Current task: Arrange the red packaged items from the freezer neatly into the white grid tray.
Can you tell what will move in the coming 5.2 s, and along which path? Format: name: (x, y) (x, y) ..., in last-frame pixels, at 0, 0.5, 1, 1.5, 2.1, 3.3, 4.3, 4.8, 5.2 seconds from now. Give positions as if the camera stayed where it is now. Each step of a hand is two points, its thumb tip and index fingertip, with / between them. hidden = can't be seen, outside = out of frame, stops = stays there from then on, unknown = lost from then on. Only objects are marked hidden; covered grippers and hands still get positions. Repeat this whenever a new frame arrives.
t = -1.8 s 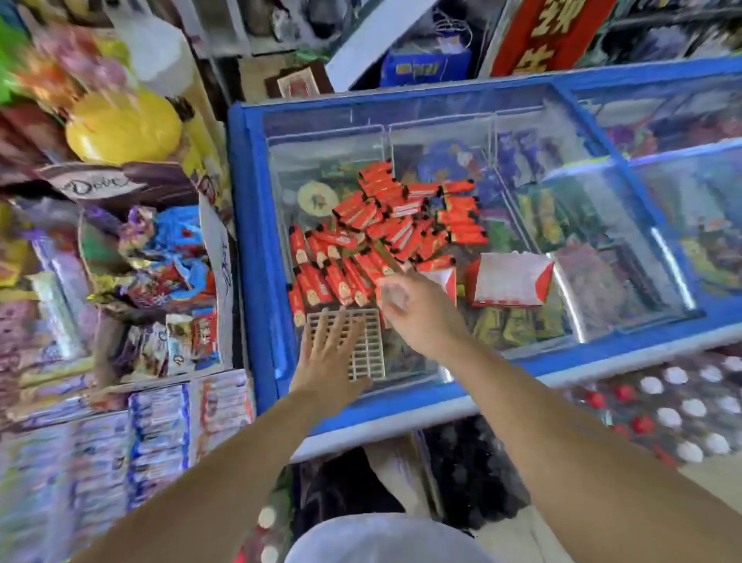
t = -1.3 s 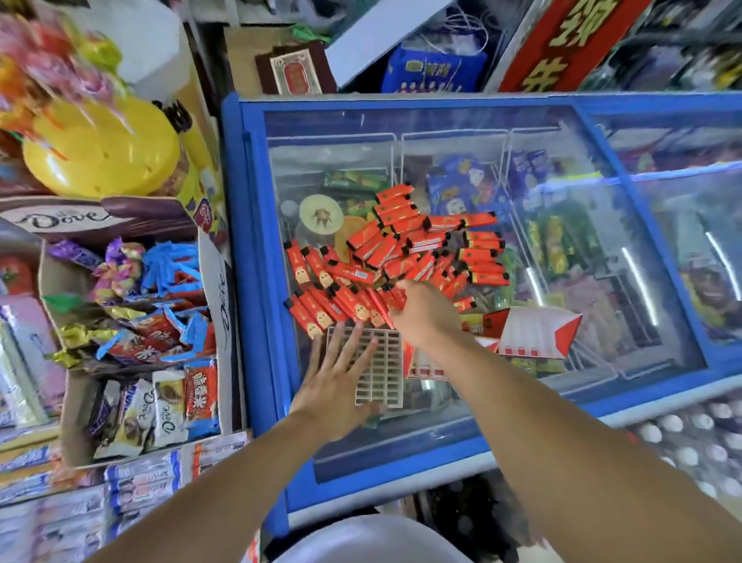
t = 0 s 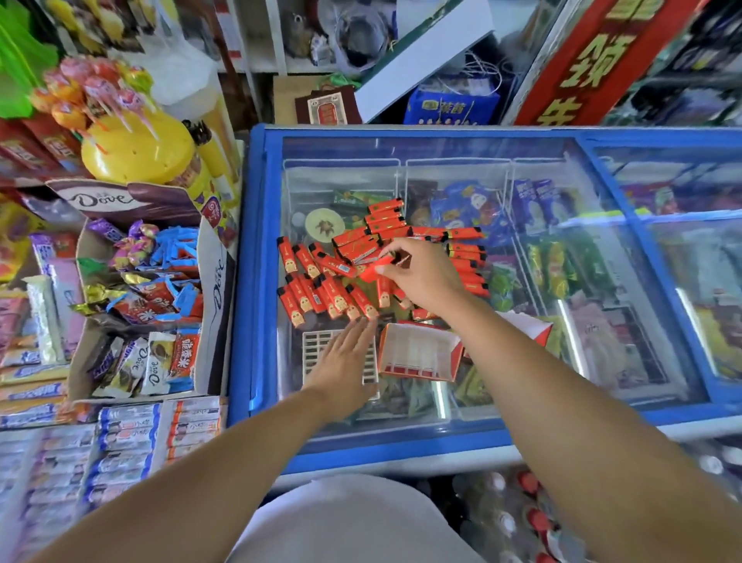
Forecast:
red lighter: (378, 267) (401, 344) (387, 341) stops
red lighter: hidden (432, 310) (432, 310) (429, 311) (429, 309) (409, 344) (401, 334) stops
red lighter: (363, 302) (363, 302) (363, 302) (363, 302) (363, 302) (363, 302) (370, 294) (320, 311) (316, 330)
left hand: (381, 380)/(374, 313) (391, 380)/(384, 305) (389, 379)/(375, 311) (391, 375)/(385, 320) (386, 380)/(387, 320) (388, 377)/(386, 319) (334, 399)/(318, 353) (347, 388)/(314, 339) (347, 387)/(311, 340)
right hand: (377, 265)/(380, 255) (403, 352)/(408, 343) (385, 352)/(392, 331) (456, 311)/(445, 306) (429, 310)/(432, 299) (406, 346)/(406, 334) (387, 300)/(384, 305) (320, 317)/(323, 312) (313, 333)/(316, 320)

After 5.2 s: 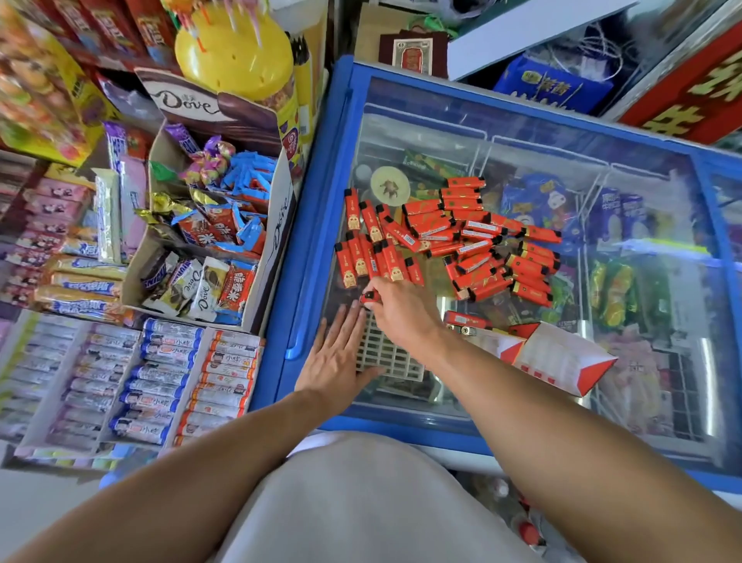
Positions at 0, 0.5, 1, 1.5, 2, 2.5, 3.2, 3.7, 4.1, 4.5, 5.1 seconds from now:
red lighter: (415, 274) (418, 279) (396, 292) (389, 304) (391, 299) (388, 301) (400, 297) stops
red lighter: (397, 266) (397, 266) (397, 266) (397, 266) (397, 266) (397, 266) (396, 270) (421, 280) (413, 302) (420, 300) (420, 300)
red lighter: (383, 262) (383, 262) (383, 262) (383, 262) (383, 262) (383, 262) (383, 262) (383, 262) (383, 262) (383, 262) (418, 265)
left hand: (384, 362)/(359, 306) (387, 370)/(357, 305) (388, 368)/(358, 306) (387, 370)/(361, 307) (388, 369)/(361, 306) (388, 370)/(360, 307) (379, 370)/(360, 305) (375, 357)/(374, 289) (368, 359)/(377, 290) (370, 377)/(361, 311) (378, 379)/(363, 321)
right hand: (365, 300)/(370, 288) (418, 283)/(426, 284) (384, 300)/(389, 289) (381, 308)/(386, 293) (383, 301)/(387, 287) (380, 301)/(383, 289) (382, 266)/(402, 263) (408, 294)/(414, 283) (400, 305)/(403, 295) (425, 302)/(411, 298) (417, 272)/(419, 253)

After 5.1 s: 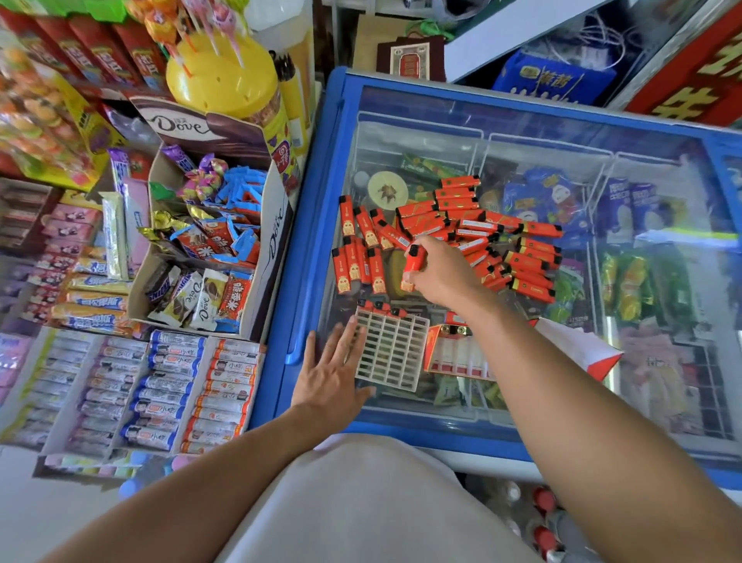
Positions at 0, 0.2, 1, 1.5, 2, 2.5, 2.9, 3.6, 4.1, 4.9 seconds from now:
white grid tray: (388, 348) (388, 348) (388, 348) (388, 348) (389, 329) stops
red lighter: (412, 267) (419, 286) (403, 290) stops
red lighter: hidden hidden hidden (472, 273) (522, 314) (495, 341) (498, 339) stops
red lighter: hidden hidden hidden hidden (495, 292) (495, 292) (495, 292) (489, 308) (524, 356) (513, 335)
left hand: (377, 382)/(360, 324) (379, 379)/(358, 322) (374, 364)/(354, 312) (369, 359)/(359, 311) (400, 294)/(408, 279) (451, 369)/(463, 312) (431, 374)/(454, 316) (429, 372)/(453, 319) (424, 361)/(455, 311) (427, 360)/(450, 310)
right hand: (410, 274)/(412, 255) (412, 294)/(416, 291) (445, 295)/(451, 269) (452, 281)/(482, 277) (509, 306)/(509, 303) (481, 343)/(482, 328) (479, 330)/(493, 313) (470, 306)/(496, 295) (516, 352)/(518, 341) (498, 310)/(493, 298)

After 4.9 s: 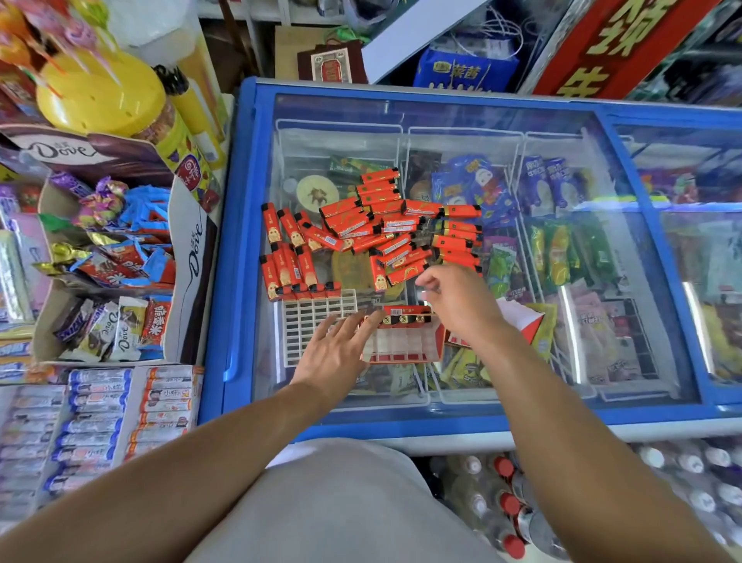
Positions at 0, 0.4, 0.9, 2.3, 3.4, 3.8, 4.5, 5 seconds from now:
red lighter: (406, 310) (400, 302) (398, 274) (353, 292) stops
red lighter: hidden hidden hidden (405, 260) (399, 256) (400, 274) (383, 318) (374, 315)
left hand: (366, 352)/(378, 300) (365, 351)/(377, 299) (369, 343)/(373, 285) (301, 355)/(309, 311) (311, 394)/(313, 330) (314, 391)/(316, 331) (347, 391)/(370, 338) (345, 399)/(368, 342)
right hand: (425, 293)/(419, 282) (415, 310)/(413, 306) (398, 270)/(397, 264) (346, 297)/(348, 283) (385, 261)/(410, 237) (403, 271)/(407, 258) (381, 323)/(386, 309) (416, 316)/(428, 297)

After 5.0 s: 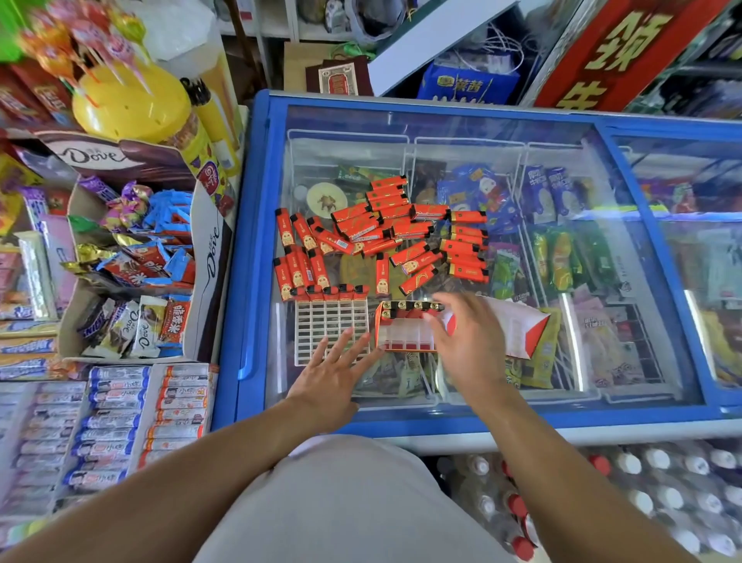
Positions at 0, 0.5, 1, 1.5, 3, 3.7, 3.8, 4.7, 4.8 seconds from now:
white grid tray: (332, 332) (332, 332) (308, 339) stops
red and white display box: (414, 326) (410, 341) (393, 344) (394, 339) (388, 319) stops
red and white display box with flap: (508, 326) (490, 327) (468, 324) (475, 313) (467, 318) (469, 329) stops
red lighter: (386, 306) (387, 311) (368, 313) (366, 311) (358, 294) stops
red lighter: (403, 305) (404, 316) (385, 320) (383, 316) (377, 295) stops
red lighter: (301, 294) (301, 294) (281, 300) (276, 297) stops
red lighter: (317, 293) (317, 293) (295, 299) stops
red lighter: (332, 293) (332, 293) (311, 300) stops
red lighter: (347, 291) (347, 291) (326, 300) stops
red lighter: (420, 305) (420, 323) (401, 326) (398, 320) (394, 297) stops
red lighter: (435, 306) (436, 329) (418, 332) (416, 324) (410, 299) stops
red lighter: (362, 291) (362, 291) (341, 301) stops
red lighter: (386, 315) (384, 320) (367, 323) (366, 321) (360, 301) stops
red lighter: (468, 273) (468, 273) (468, 273) (468, 273) (470, 308) (435, 312) stops
left hand: (356, 397)/(379, 341) (346, 397)/(367, 339) (351, 396)/(362, 354) (381, 354)/(405, 344) (441, 382)/(468, 339) (422, 386)/(452, 344) (420, 386)/(451, 343) (408, 389)/(447, 346) (410, 388)/(448, 346)
right hand: (426, 316)/(437, 297) (495, 323)/(511, 305) (483, 306)/(488, 297) (506, 295)/(492, 291) (475, 306)/(475, 294) (442, 322)/(443, 309) (440, 316)/(444, 305) (485, 271)/(488, 268) (490, 268)/(496, 261)

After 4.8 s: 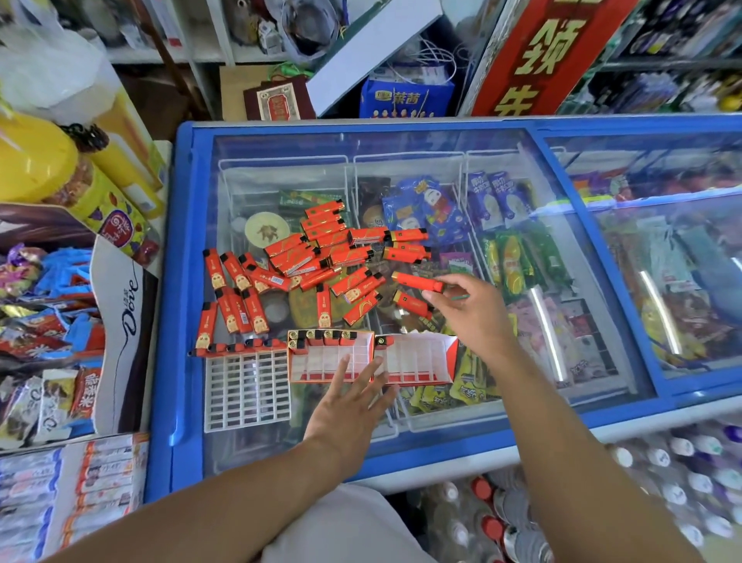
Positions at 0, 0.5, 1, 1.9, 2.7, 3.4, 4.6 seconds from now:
red and white display box with flap: (415, 358) (415, 358) (415, 358) (412, 342) (411, 360) stops
red lighter: (384, 340) (384, 340) (384, 340) (380, 319) (383, 340) (383, 340) hidden
red lighter: (419, 282) (415, 346) (408, 341) (401, 343) (402, 345) (398, 339) (398, 339)
red lighter: (362, 308) (362, 308) (362, 308) (362, 308) (362, 308) (361, 308) (325, 350)
left hand: (360, 428)/(395, 377) (359, 430)/(395, 379) (362, 429)/(394, 379) (351, 432)/(362, 368) (358, 442)/(372, 377) (355, 440)/(366, 373) (318, 441)/(327, 376)
right hand: (427, 293)/(432, 284) (419, 334)/(415, 331) (409, 345)/(407, 333) (401, 345)/(403, 335) (399, 347)/(401, 334) (356, 307)/(381, 299) (318, 363)/(324, 349)

